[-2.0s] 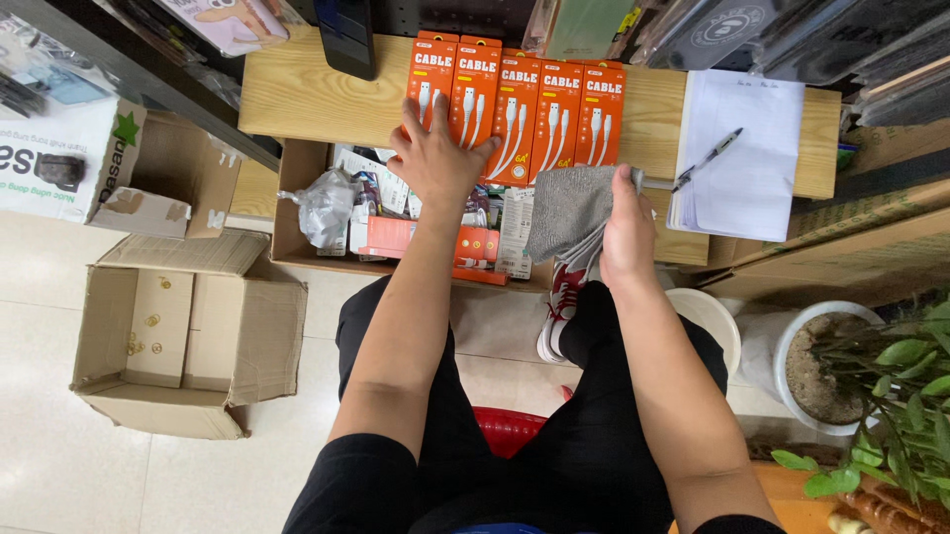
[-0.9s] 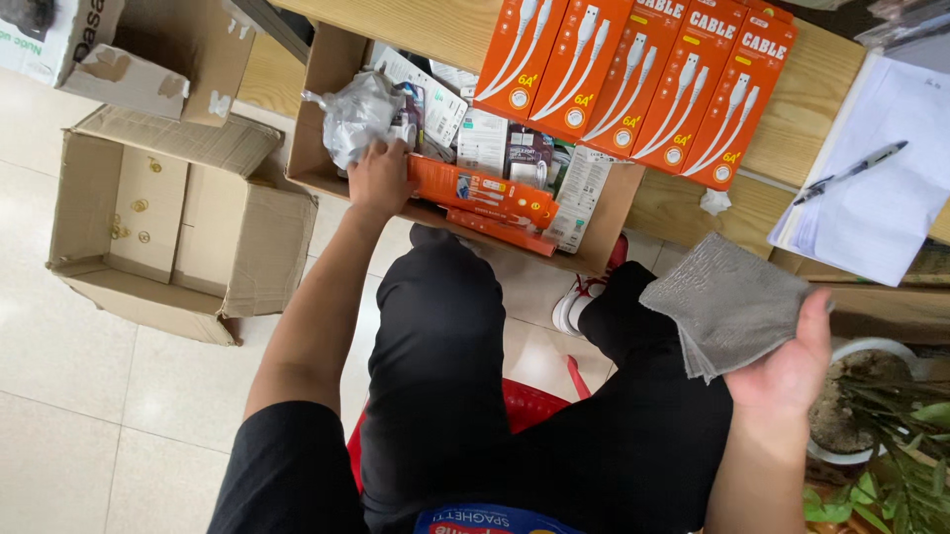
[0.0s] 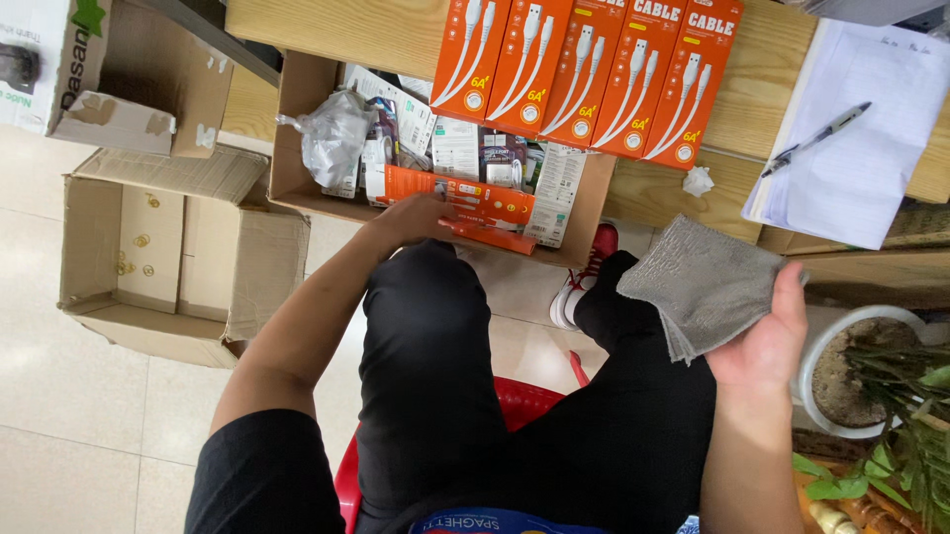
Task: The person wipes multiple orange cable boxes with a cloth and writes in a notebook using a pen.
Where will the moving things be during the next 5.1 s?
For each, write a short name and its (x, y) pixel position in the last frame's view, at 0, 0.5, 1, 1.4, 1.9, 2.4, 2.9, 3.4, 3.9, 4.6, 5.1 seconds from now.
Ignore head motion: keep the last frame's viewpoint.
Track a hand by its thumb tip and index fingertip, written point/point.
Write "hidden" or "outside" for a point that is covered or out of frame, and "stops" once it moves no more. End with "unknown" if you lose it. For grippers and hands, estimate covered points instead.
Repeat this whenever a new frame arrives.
gray cloth: (702, 285) (702, 282) (660, 190) (646, 214) (644, 220) (714, 173) (600, 198) (590, 236) (682, 165) (508, 242) (750, 211)
orange cable box: (484, 236) (485, 221) (534, 203) (575, 203) (585, 176) (618, 226) (579, 157) (485, 96) (615, 232) (487, 86) (633, 153)
left hand: (458, 240)/(458, 229) (429, 201)/(441, 204) (547, 126)/(546, 69) (584, 83)/(551, 58) (624, 155)/(628, 66) (666, 184)/(696, 139) (563, 97)/(635, 119) (429, 23)/(509, 5) (616, 124)/(641, 96) (440, 47)/(512, 19) (653, 173)/(690, 109)
right hand: (794, 273)/(743, 243) (798, 271)/(741, 242) (736, 165)/(694, 175) (615, 205)/(592, 214) (654, 149)/(632, 175) (635, 266)/(743, 152) (534, 301)/(537, 216) (630, 246)/(613, 237) (615, 262)/(698, 136) (516, 312)/(500, 262) (795, 233)/(757, 168)

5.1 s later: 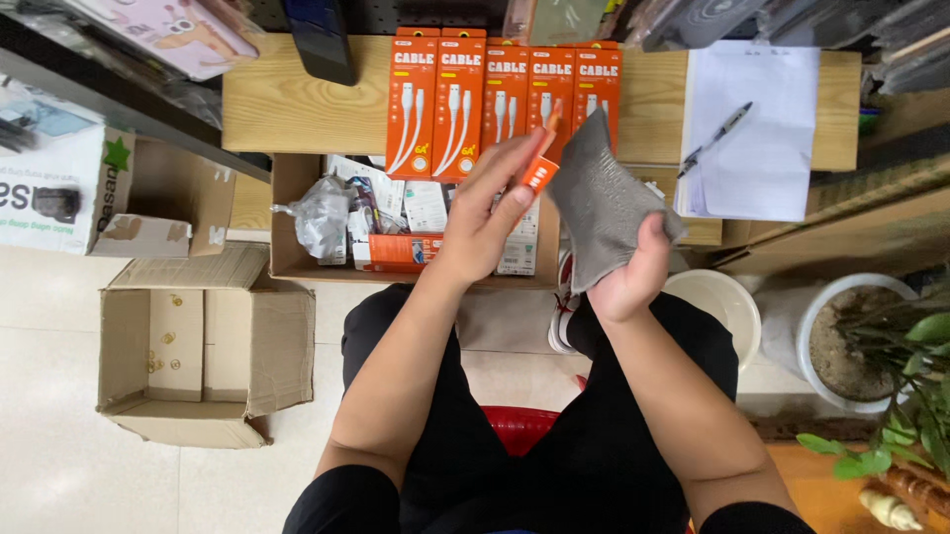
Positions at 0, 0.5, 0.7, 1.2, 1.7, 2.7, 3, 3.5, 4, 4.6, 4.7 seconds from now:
gray cloth: (609, 205) (633, 237) (646, 222) (639, 221) (623, 219) (608, 194) (614, 207) (603, 208) (630, 192) (628, 225) (628, 228)
orange cable box: (531, 181) (585, 218) (590, 220) (590, 224) (559, 236) (532, 259) (519, 263) (517, 266) (504, 230) (550, 247) (554, 243)
left hand: (530, 191)/(541, 141) (581, 247)/(601, 194) (582, 251)/(606, 199) (578, 247)/(604, 197) (573, 226)/(600, 176) (548, 203)/(574, 167) (520, 211)/(539, 179) (525, 209)/(552, 185) (498, 183)/(523, 138) (566, 239)/(593, 187) (571, 236)/(599, 184)
right hand: (642, 214)/(606, 172) (674, 257)/(614, 223) (673, 228)/(620, 209) (668, 222)/(620, 209) (671, 206)/(606, 195) (667, 227)/(586, 167) (684, 229)/(575, 186) (662, 224)/(569, 192) (713, 177)/(657, 144) (694, 223)/(596, 203) (697, 230)/(596, 212)

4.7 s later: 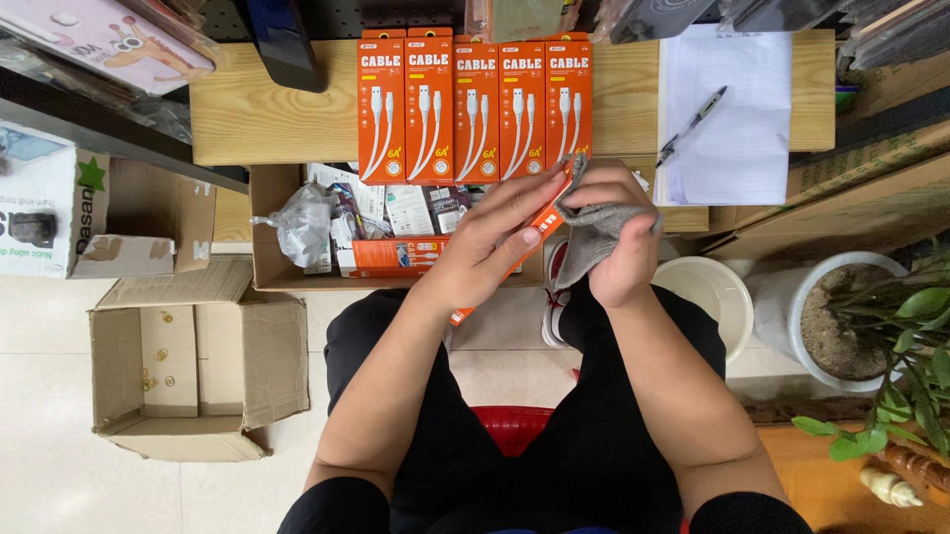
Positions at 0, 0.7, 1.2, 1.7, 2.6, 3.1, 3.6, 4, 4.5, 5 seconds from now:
gray cloth: (597, 225) (593, 200) (587, 211) (587, 219) (593, 196) (594, 209) (588, 203) (591, 200) (532, 186) (440, 262)
orange cable box: (522, 245) (527, 236) (530, 216) (527, 213) (515, 263) (493, 272) (477, 258) (481, 238) (503, 265) (415, 177)
left hand: (539, 237)/(564, 183) (530, 236)/(556, 182) (531, 229)/(556, 175) (534, 219)/(554, 167) (514, 210)/(536, 169) (483, 214)/(507, 183) (463, 200)/(489, 170) (444, 193)/(473, 156) (494, 198)/(521, 162) (364, 146)/(412, 128)
right hand: (663, 226)/(565, 211) (639, 172)/(564, 182) (634, 206)/(566, 168) (651, 217)/(563, 188) (659, 244)/(559, 176) (661, 223)/(548, 197) (649, 207)/(546, 191) (661, 170)/(592, 144) (523, 284)/(502, 198) (435, 358)/(400, 297)

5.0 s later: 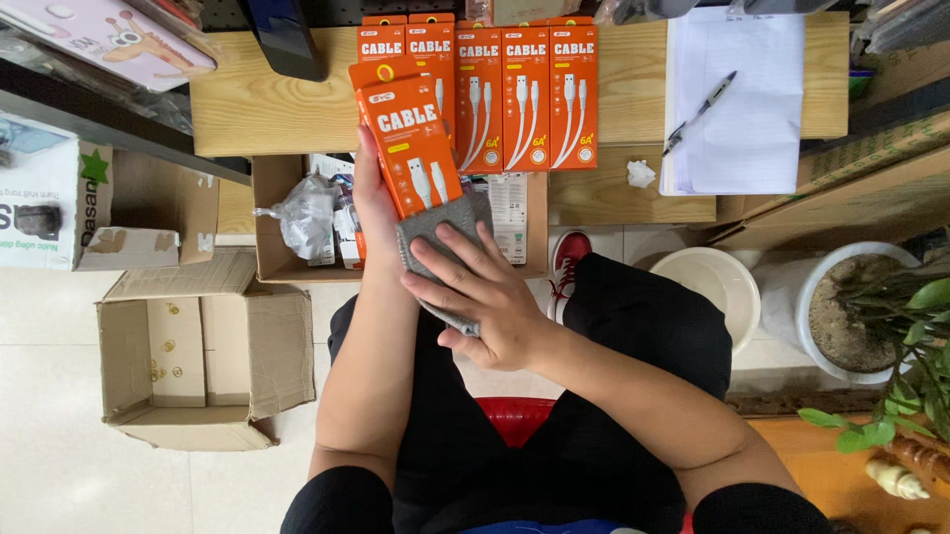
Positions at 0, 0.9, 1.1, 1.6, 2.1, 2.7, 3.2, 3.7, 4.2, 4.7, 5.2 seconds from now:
gray cloth: (442, 252) (535, 167) (493, 201) (436, 268) (510, 237) (517, 254) (517, 265) (541, 236) (502, 269) (497, 251) (514, 204)
orange cable box: (416, 166) (524, 250) (482, 197) (366, 157) (369, 160) (376, 193) (363, 219) (388, 216) (334, 211) (334, 127) (479, 155)
left hand: (363, 135)/(412, 116) (518, 195)/(534, 172) (455, 162)/(479, 170) (306, 135)/(355, 99) (305, 176)/(354, 106) (416, 211)/(407, 157) (408, 229)/(398, 175) (422, 233)/(427, 178) (364, 232)/(371, 164) (337, 143)/(349, 120) (480, 171)/(443, 113)
right hand: (437, 349)/(402, 288) (519, 237)/(530, 158) (466, 285)/(464, 217) (446, 333)/(414, 290) (567, 241)/(520, 209) (527, 275)/(503, 237) (530, 293)/(508, 247) (557, 259)/(528, 213) (517, 301)/(496, 263) (565, 235)/(513, 213) (532, 269)/(518, 202)

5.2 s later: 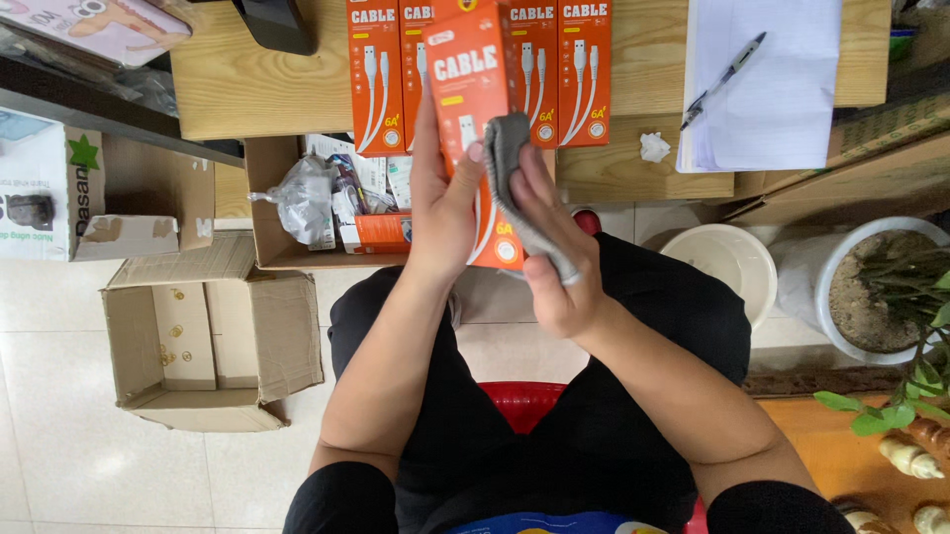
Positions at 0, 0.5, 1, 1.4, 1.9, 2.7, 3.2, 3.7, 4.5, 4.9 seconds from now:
gray cloth: (517, 190) (642, 133) (484, 246) (574, 162) (663, 128) (562, 172) (646, 124) (571, 196) (581, 143) (599, 162)
orange cable box: (478, 133) (557, 175) (455, 110) (541, 178) (564, 195) (505, 129) (579, 170) (423, 113) (548, 174) (477, 123)
left hand: (479, 152)/(438, 87) (549, 190)/(535, 116) (449, 130)/(427, 85) (529, 180)/(516, 110) (564, 198)/(559, 126) (512, 165)/(502, 127) (566, 209)/(568, 161) (416, 119)/(398, 108) (543, 179)/(531, 188) (467, 134)/(468, 141)
right hand: (536, 262)/(521, 187) (671, 182)/(656, 73) (509, 323)/(469, 241) (587, 249)/(556, 153) (697, 167)/(667, 72) (574, 233)/(557, 140) (677, 151)/(656, 77) (596, 238)/(603, 233) (590, 218)/(575, 130) (638, 182)/(625, 131)

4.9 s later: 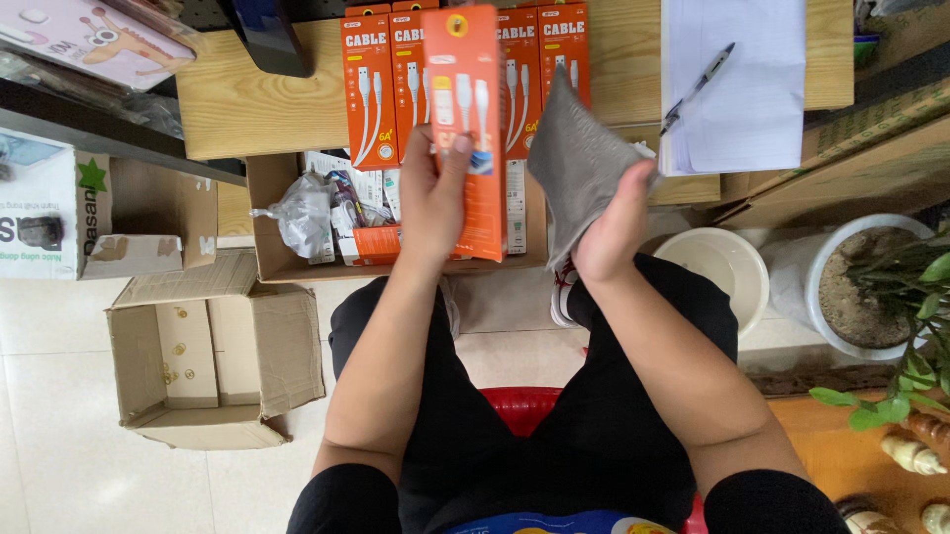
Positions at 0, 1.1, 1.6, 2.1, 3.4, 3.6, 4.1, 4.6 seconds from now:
gray cloth: (582, 166) (619, 131) (492, 204) (497, 230) (561, 124) (619, 117) (583, 152) (490, 197)
orange cable box: (466, 133) (554, 181) (426, 127) (362, 115) (546, 213) (561, 214) (457, 138) (479, 151)
left hand: (457, 144)/(458, 150) (555, 201)/(545, 182) (422, 136)/(431, 134) (319, 127)/(392, 90) (546, 200)/(565, 170) (565, 213)/(586, 188) (423, 132)/(467, 113) (466, 169)/(503, 144)
right hand: (619, 183)/(605, 137) (634, 176)/(627, 95) (503, 246)/(481, 189) (517, 225)/(481, 198) (566, 173)/(583, 90) (632, 127)/(632, 58) (615, 161)/(577, 105) (471, 252)/(467, 175)

